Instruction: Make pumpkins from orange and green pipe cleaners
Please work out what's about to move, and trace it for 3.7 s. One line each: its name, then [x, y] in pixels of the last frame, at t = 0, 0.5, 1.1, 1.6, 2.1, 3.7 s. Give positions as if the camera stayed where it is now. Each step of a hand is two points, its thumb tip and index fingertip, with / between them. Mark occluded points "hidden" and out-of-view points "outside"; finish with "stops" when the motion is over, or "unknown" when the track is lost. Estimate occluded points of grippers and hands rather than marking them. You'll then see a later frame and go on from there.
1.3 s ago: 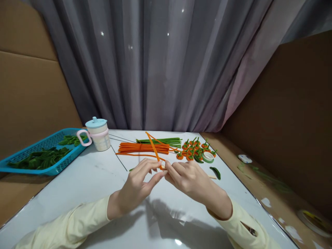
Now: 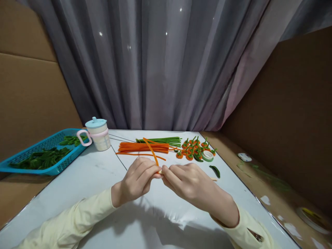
orange pipe cleaner: [151, 148] [150, 149] [152, 146] [153, 146] [154, 144] [161, 158]
thin wooden stick: [187, 176] [186, 176] [186, 173] [186, 173] [185, 172] [168, 148]
left hand: [160, 174]/[164, 171] [158, 172]/[162, 169] [158, 169]/[161, 165] [157, 169]/[161, 165] [156, 171]/[162, 167] [151, 152]/[155, 151]
right hand: [166, 174]/[167, 179] [164, 175]/[168, 180] [165, 174]/[163, 166] [167, 173]/[164, 166] [164, 176]/[162, 165] [155, 167]/[153, 177]

